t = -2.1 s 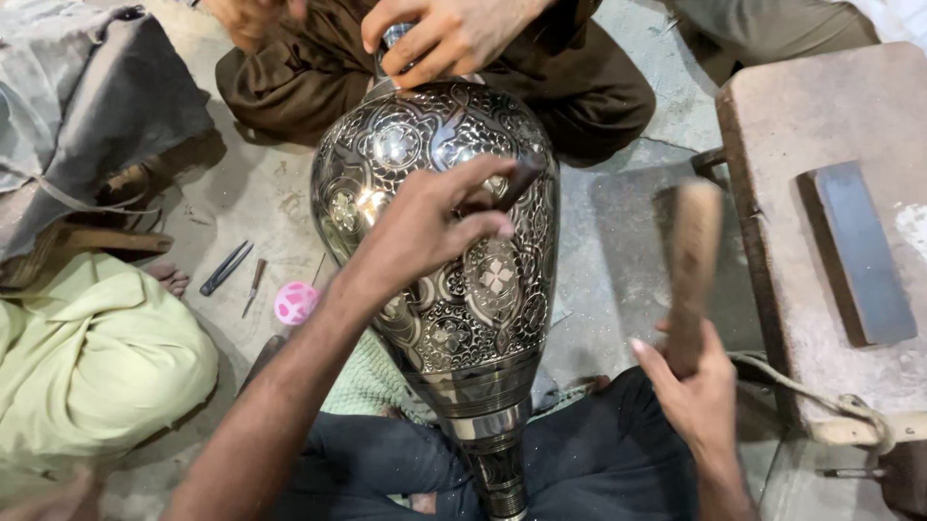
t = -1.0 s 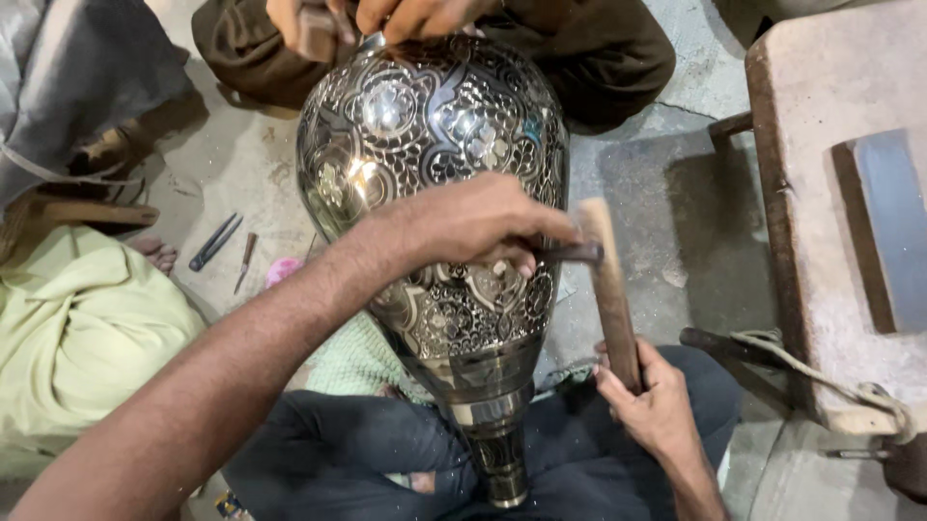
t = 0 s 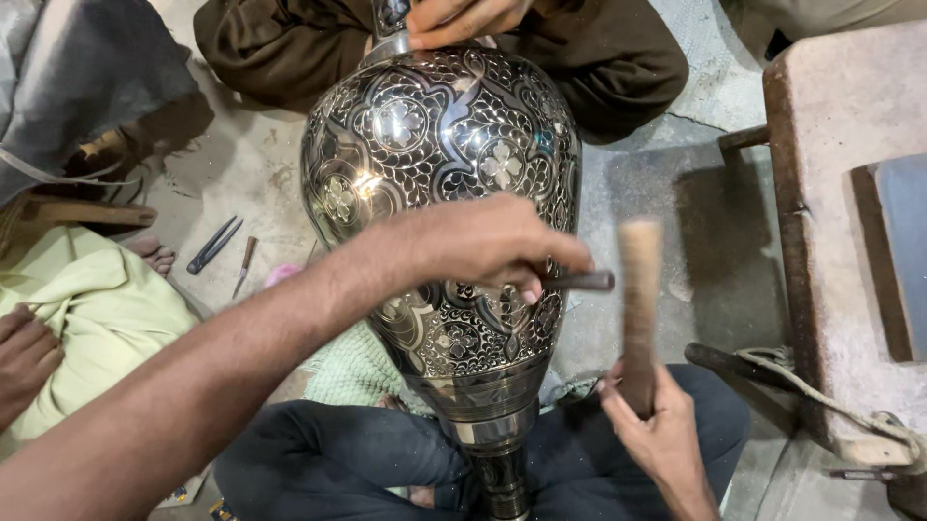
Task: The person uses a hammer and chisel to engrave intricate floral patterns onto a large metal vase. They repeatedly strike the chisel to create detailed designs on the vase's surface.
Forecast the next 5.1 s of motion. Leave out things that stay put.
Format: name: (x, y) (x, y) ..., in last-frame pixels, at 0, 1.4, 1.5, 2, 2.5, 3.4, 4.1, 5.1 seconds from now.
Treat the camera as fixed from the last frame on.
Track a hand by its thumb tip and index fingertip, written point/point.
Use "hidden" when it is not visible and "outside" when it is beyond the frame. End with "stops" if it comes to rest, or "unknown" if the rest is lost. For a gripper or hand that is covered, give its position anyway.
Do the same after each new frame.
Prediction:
dark metal engraving chisel: (571, 281) (573, 289) (570, 291) (570, 292) (571, 295) (538, 249) (522, 238) (536, 245)
wooden stick mallet: (639, 318) (648, 323) (755, 351) (639, 318) (740, 362) (639, 262) (626, 226) (686, 228)
left hand: (551, 295)/(591, 276) (547, 311)/(590, 274) (547, 311)/(593, 274) (549, 309)/(591, 280) (546, 313)/(590, 281) (519, 272)/(540, 227) (519, 263)/(538, 233) (503, 269)/(527, 219)
right hand: (605, 384)/(620, 370) (612, 371)/(631, 366) (615, 367)/(638, 365) (604, 368)/(631, 364) (615, 372)/(636, 374) (670, 340)/(679, 316) (706, 290)/(714, 269) (688, 283)/(694, 265)

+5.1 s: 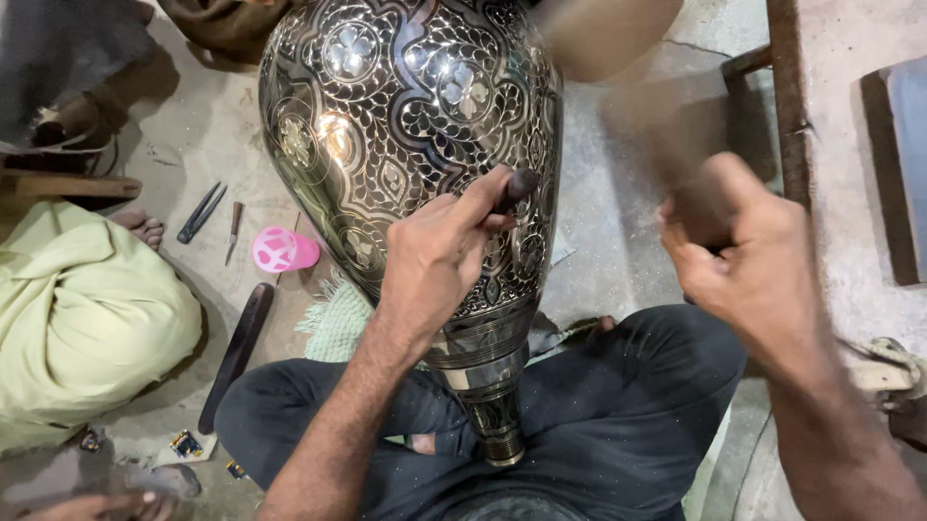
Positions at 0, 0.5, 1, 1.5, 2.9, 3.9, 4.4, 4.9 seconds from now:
dark metal engraving chisel: (513, 192) (516, 196) (510, 211) (521, 205) (548, 220) (553, 225) stops
wooden stick mallet: (674, 162) (628, 152) (596, 188) (724, 151) (733, 179) (632, 222) (768, 204) (710, 241)
left hand: (481, 222)/(499, 164) (482, 222)/(509, 173) (490, 239)/(518, 174) (497, 229)/(516, 184) (529, 243)/(546, 206) (506, 237)/(558, 201) (512, 241)/(558, 207) (531, 251)/(564, 209)
right hand: (678, 224)/(683, 203) (672, 218)/(679, 196) (676, 221)/(682, 201) (677, 219)/(690, 207) (657, 260)/(674, 254) (651, 271)/(665, 260) (639, 278)/(657, 264) (640, 299)/(655, 291)

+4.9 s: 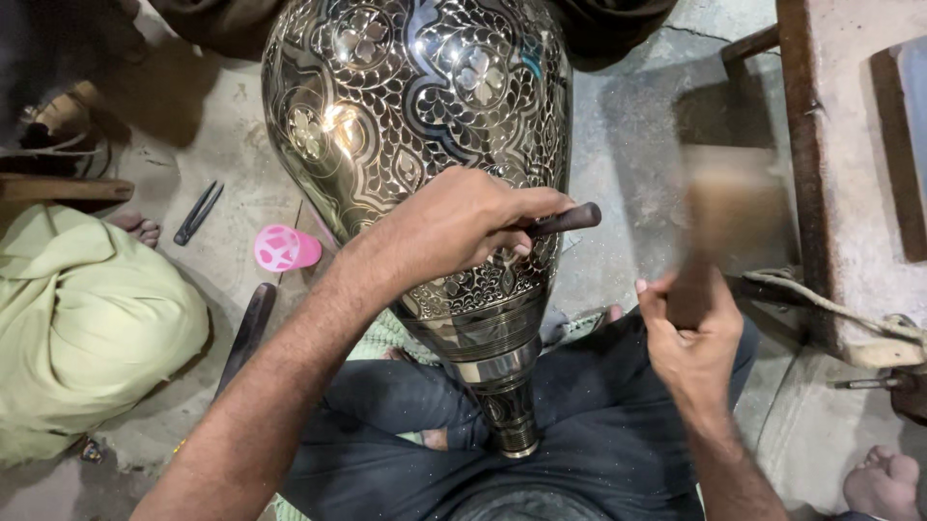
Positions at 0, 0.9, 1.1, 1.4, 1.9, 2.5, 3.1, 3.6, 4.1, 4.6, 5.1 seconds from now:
dark metal engraving chisel: (558, 221) (548, 208) (550, 210) (554, 204) (552, 209) (556, 211) (209, 210) (234, 271) (249, 237) (410, 178) (459, 193)
wooden stick mallet: (713, 232) (780, 145) (793, 146) (647, 182) (698, 168) (678, 191) (578, 468) (539, 444) (586, 429) (596, 235) (587, 222)
left hand: (535, 244)/(568, 202) (536, 236)/(544, 186) (535, 232)/(544, 188) (530, 234)/(545, 192) (526, 230)/(553, 182) (542, 241)/(555, 194) (261, 229)/(231, 194) (261, 278)/(245, 258) (277, 251)/(248, 215) (421, 209)/(431, 150) (424, 204)/(470, 171)
right hand: (643, 291)/(658, 284) (675, 229)/(689, 222) (670, 219)/(685, 220) (677, 225)/(689, 219) (696, 241)/(703, 216) (674, 258)/(686, 241) (646, 484)/(622, 455) (606, 465)/(605, 452) (662, 469)/(641, 430) (614, 317)/(632, 279) (597, 297)/(623, 248)

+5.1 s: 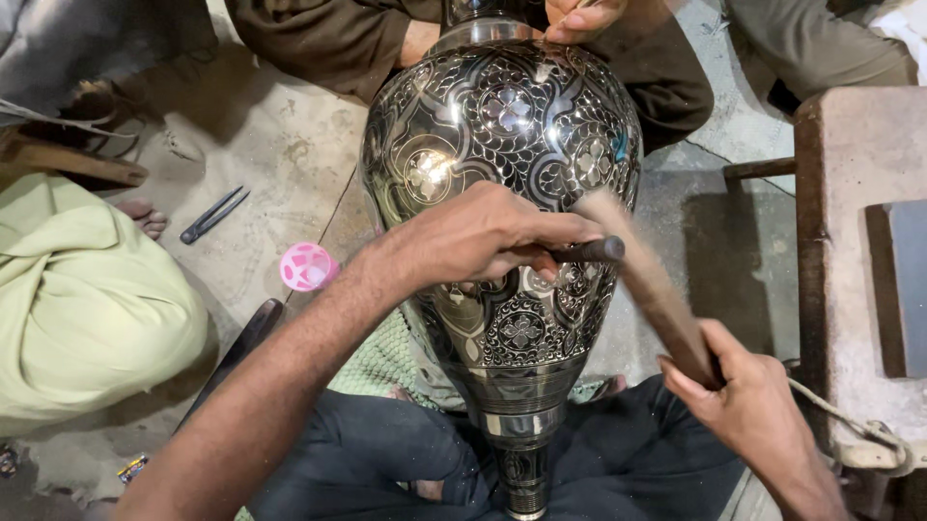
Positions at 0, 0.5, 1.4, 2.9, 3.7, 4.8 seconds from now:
dark metal engraving chisel: (579, 252) (579, 260) (574, 267) (578, 249) (579, 253) (581, 223)
wooden stick mallet: (655, 292) (732, 298) (763, 328) (704, 281) (797, 307) (809, 258)
left hand: (533, 254)/(604, 236) (536, 260)/(599, 245) (518, 259)/(597, 252) (526, 249)/(598, 232) (536, 251)/(604, 239) (557, 243)/(596, 214)
right hand: (659, 361)/(685, 321) (667, 367)/(694, 343) (656, 357)/(688, 343) (661, 347)/(691, 338) (664, 336)/(691, 331) (666, 320)/(696, 309)

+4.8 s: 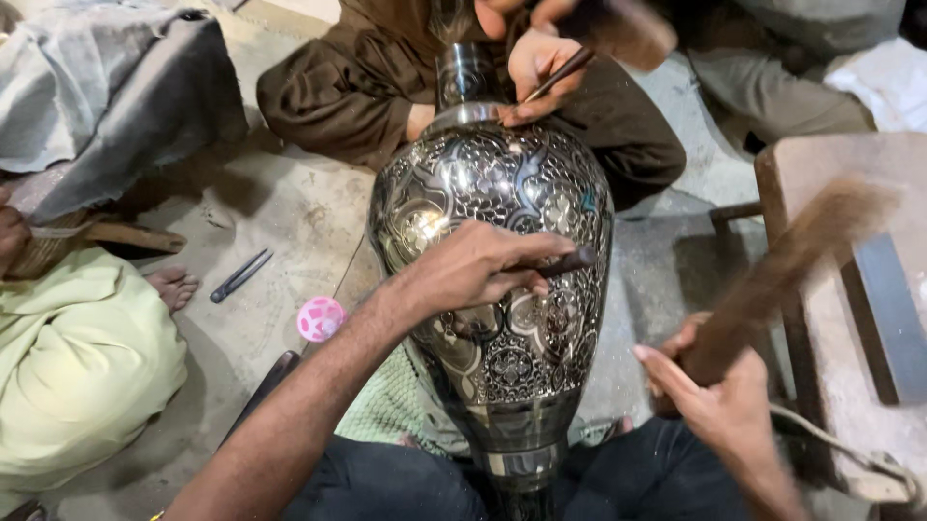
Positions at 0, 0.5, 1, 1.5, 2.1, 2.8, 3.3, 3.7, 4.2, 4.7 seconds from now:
dark metal engraving chisel: (559, 265) (562, 274) (564, 275) (563, 275) (554, 253) (556, 247) (558, 252) (556, 253) (559, 252) (539, 233)
wooden stick mallet: (768, 289) (660, 287) (749, 295) (669, 293) (681, 276) (702, 283) (724, 259) (757, 257) (670, 269) (640, 274)
left hand: (540, 284)/(571, 256) (529, 282)/(572, 259) (529, 282)/(578, 257) (514, 284)/(574, 258) (537, 280)/(561, 236) (535, 268)/(568, 230) (514, 265)/(566, 234) (512, 258)/(563, 235) (509, 265)/(568, 236) (533, 259)/(547, 215)
right hand: (647, 352)/(675, 341) (651, 364)/(673, 343) (650, 349)/(673, 339) (658, 353)/(676, 326) (665, 340)/(688, 324) (665, 326)/(681, 316) (662, 316)/(676, 308) (676, 318)/(680, 293) (689, 324)/(690, 295) (713, 338)/(705, 297)

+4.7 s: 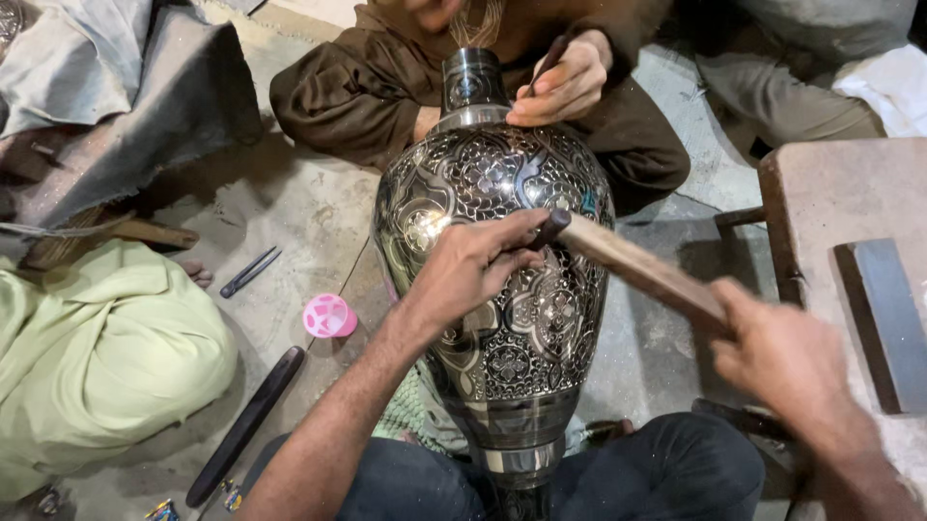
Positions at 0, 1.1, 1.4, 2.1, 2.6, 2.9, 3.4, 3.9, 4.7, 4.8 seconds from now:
dark metal engraving chisel: (542, 233) (496, 248) (497, 250) (497, 286) (500, 289) (499, 276) (499, 257) (511, 261) (502, 289) (494, 290)
wooden stick mallet: (647, 275) (632, 214) (563, 205) (520, 233) (526, 243) (576, 242) (556, 224) (604, 238) (565, 244) (514, 228)
left hand: (535, 259)/(550, 216) (519, 255)/(507, 220) (516, 256)/(502, 228) (507, 262)/(487, 240) (511, 260)/(499, 239) (511, 264)/(498, 240) (509, 259)/(499, 236) (532, 269)/(510, 242) (515, 266)/(493, 248) (509, 268)/(492, 250)
right hand: (722, 342)/(714, 300) (736, 277)/(750, 250) (698, 248)/(707, 221) (684, 245)/(676, 230) (671, 254)/(665, 231) (673, 250)/(672, 230) (684, 258)/(685, 232) (676, 312)/(708, 264) (679, 247)/(686, 244) (680, 248)/(684, 243)

